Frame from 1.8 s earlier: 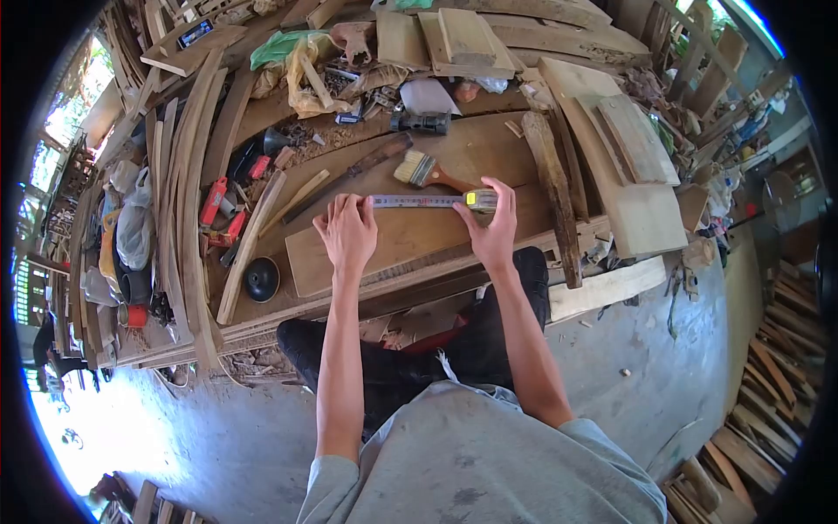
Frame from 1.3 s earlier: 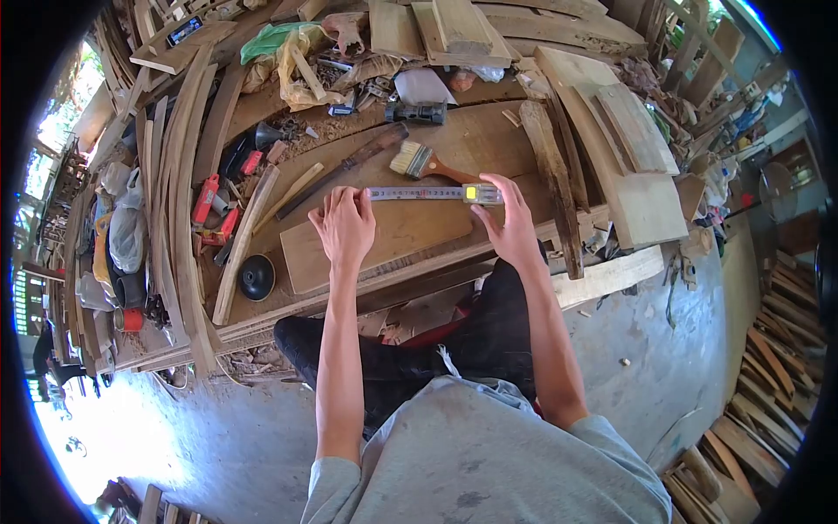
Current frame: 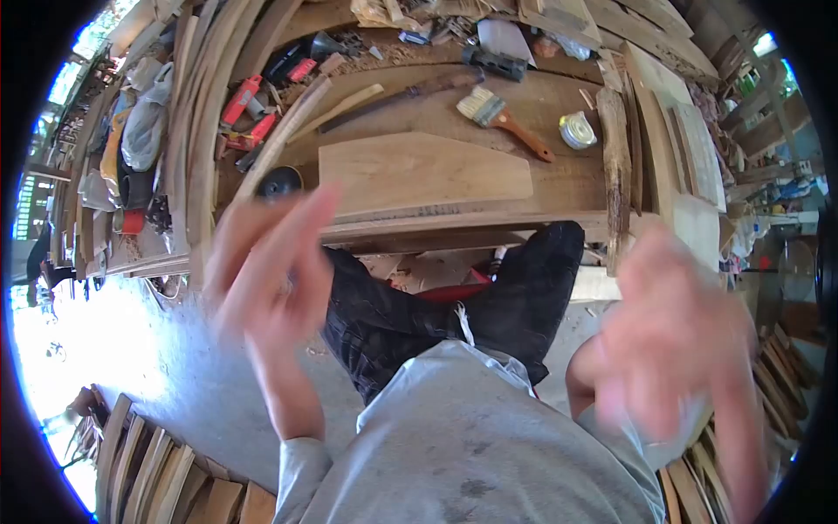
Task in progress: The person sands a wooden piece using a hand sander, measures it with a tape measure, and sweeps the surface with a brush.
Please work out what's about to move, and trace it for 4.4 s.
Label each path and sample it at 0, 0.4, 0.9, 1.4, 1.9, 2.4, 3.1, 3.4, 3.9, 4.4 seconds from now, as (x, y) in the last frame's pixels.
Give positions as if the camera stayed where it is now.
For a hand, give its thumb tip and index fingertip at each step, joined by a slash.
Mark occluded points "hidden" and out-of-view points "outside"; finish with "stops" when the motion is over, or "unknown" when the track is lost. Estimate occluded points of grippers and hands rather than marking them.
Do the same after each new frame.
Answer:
wooden-handled paintbrush: (501, 121) (500, 118) (527, 122) (432, 130) (532, 139) (320, 166) (343, 200) (461, 149) (347, 173) (396, 126)
tapered flat wooden board: (422, 173) (422, 173) (429, 169) (427, 170) (427, 171) (437, 166) (440, 169) (431, 172) (446, 163) (429, 167)
left hand: (304, 223)/(325, 193) (377, 217)/(344, 142) (383, 212)/(345, 139) (383, 217)/(326, 138) (381, 212)/(321, 137) (373, 211)/(315, 139) (376, 217)/(324, 141) stops
right hand: (541, 286)/(525, 222) (529, 157)/(541, 140) (530, 114)/(533, 109) (411, 131)/(418, 121) (525, 130)/(529, 129) (326, 179)/(330, 172) (361, 197)/(352, 184) (451, 153)/(450, 153) (343, 182)/(347, 177) (394, 134)/(394, 129)

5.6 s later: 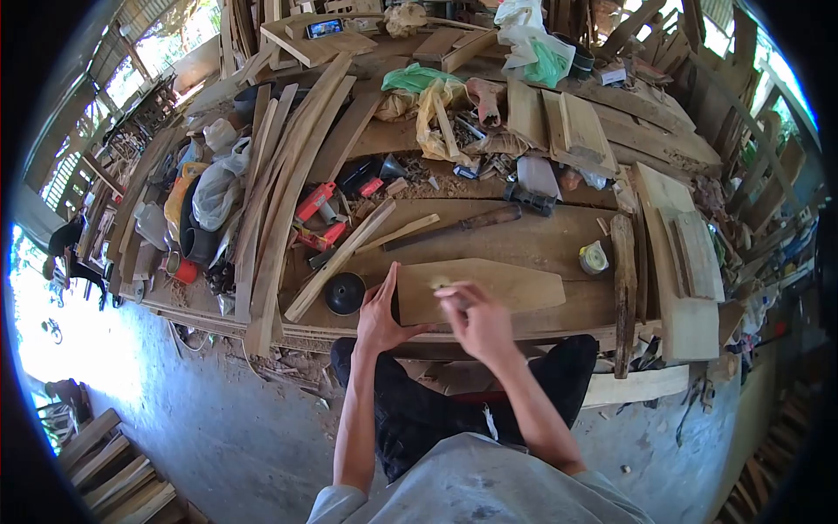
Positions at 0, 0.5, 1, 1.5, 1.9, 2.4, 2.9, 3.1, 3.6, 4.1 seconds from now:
wooden-handled paintbrush: (446, 291) (490, 279) (535, 275) (407, 308) (566, 276) (409, 283) (408, 294) (409, 266) (437, 283) (464, 304)
right hand: (448, 302)/(440, 295) (489, 290)/(484, 283) (528, 276)/(527, 273) (412, 317)/(405, 310) (561, 274)/(561, 270) (410, 296)/(410, 290) (409, 301)/(404, 295) (406, 274)/(399, 263) (436, 291)/(430, 281) (464, 314)/(458, 307)

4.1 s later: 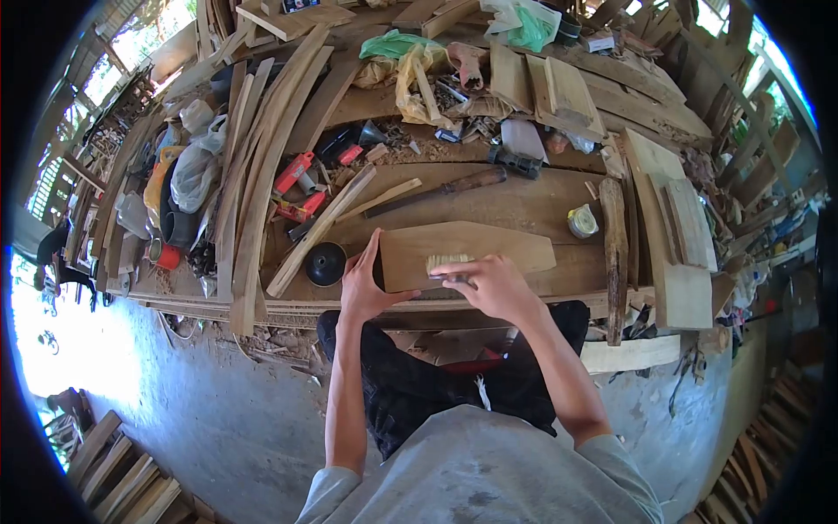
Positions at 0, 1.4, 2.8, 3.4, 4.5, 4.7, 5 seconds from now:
wooden-handled paintbrush: (449, 269) (398, 245) (389, 271) (426, 249) (504, 239) (535, 237) (384, 275)
right hand: (449, 279)/(443, 272) (386, 269)/(396, 266) (390, 278)/(390, 270) (431, 260)/(423, 241) (498, 244)/(495, 234) (534, 235)/(538, 222) (387, 284)/(385, 270)

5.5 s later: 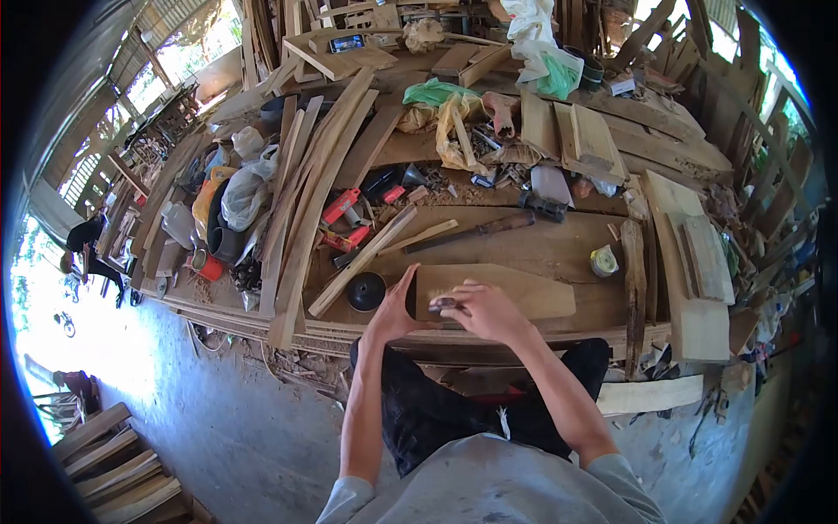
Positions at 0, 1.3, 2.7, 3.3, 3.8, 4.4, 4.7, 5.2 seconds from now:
wooden-handled paintbrush: (445, 301) (434, 279) (530, 266) (571, 290) (528, 269) (493, 276) (451, 258) (442, 266)
left hand: (438, 327)/(414, 260) (434, 287)/(439, 280) (536, 266)/(530, 264) (569, 301)/(570, 296) (530, 274)/(530, 268) (488, 282)/(488, 275) (450, 258)/(452, 253) (442, 275)/(443, 268)
right hand: (444, 309)/(442, 302) (533, 320)/(555, 277) (537, 311)/(554, 272) stops

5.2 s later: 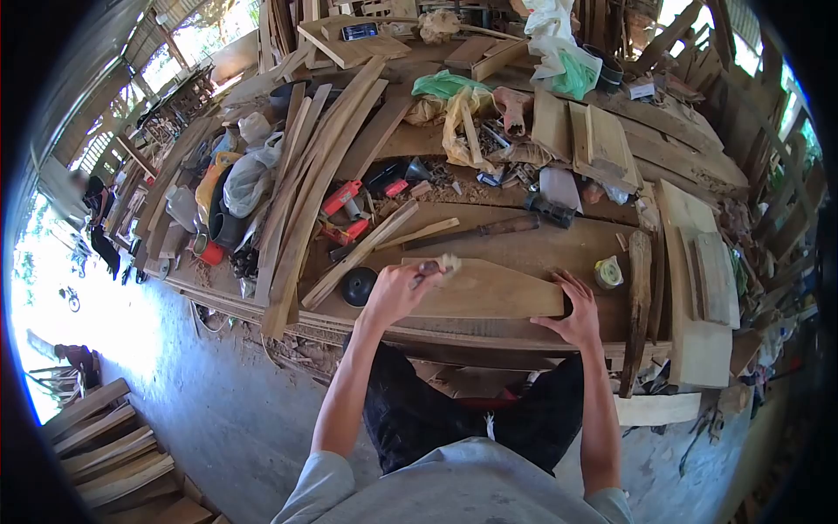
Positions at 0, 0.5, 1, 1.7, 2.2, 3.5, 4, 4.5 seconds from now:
wooden-handled paintbrush: (437, 267) (426, 288) (414, 295) (482, 264) (544, 294) (503, 277) (476, 264) (430, 267)
left hand: (436, 276)/(438, 270) (420, 285)/(423, 280) (414, 296)/(417, 293) (487, 260)/(483, 257) (546, 295)/(541, 284) (505, 280)/(502, 277) (478, 272)/(473, 268) (428, 274)/(427, 267)

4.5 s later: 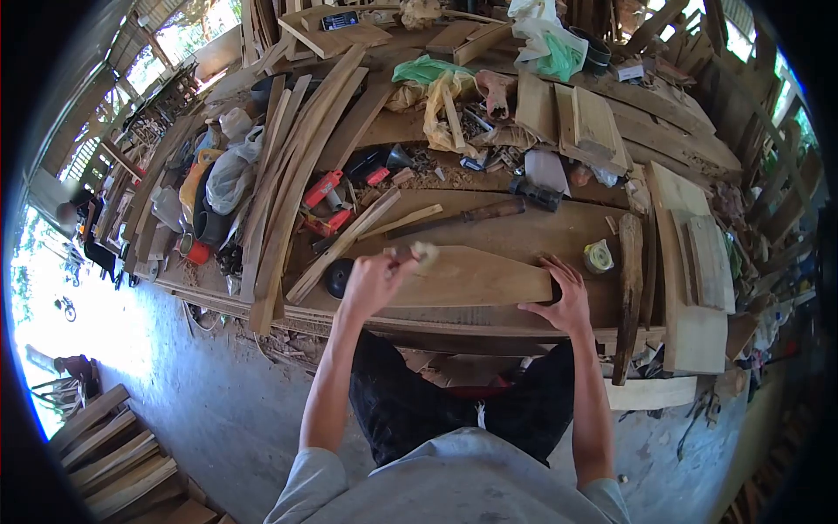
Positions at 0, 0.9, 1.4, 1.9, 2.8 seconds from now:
wooden-handled paintbrush: (412, 255) (414, 284) (494, 256) (533, 283) (412, 256)
left hand: (410, 264)/(409, 256) (414, 288)/(412, 279) (500, 255)/(490, 254) (526, 281)/(526, 272) (415, 252)/(415, 248)

